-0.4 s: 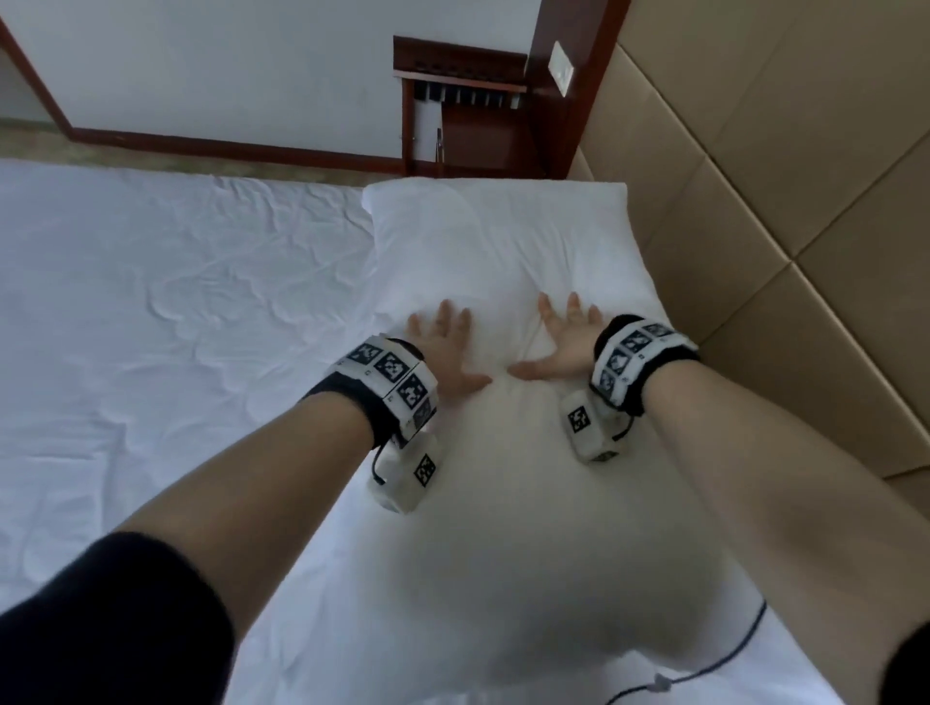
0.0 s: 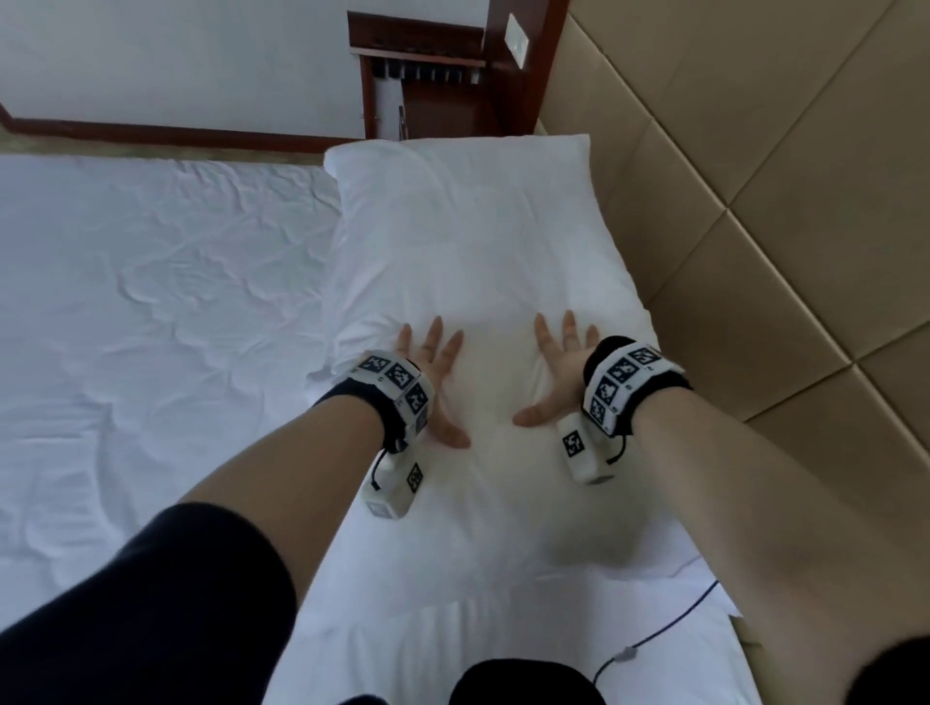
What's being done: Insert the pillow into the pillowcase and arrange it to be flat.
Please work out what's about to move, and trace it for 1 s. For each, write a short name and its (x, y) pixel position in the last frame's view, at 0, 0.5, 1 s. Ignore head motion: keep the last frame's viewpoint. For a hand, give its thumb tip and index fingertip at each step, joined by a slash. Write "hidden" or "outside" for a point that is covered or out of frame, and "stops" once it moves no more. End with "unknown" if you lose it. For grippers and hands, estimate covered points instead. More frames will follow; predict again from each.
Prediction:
white pillow in pillowcase: (491, 320) (459, 343) (383, 373)
left hand: (468, 449)/(460, 334) (452, 442)/(418, 368) (230, 648)/(269, 564)
right hand: (514, 424)/(538, 317) (507, 418)/(542, 322) (323, 599)/(369, 510)

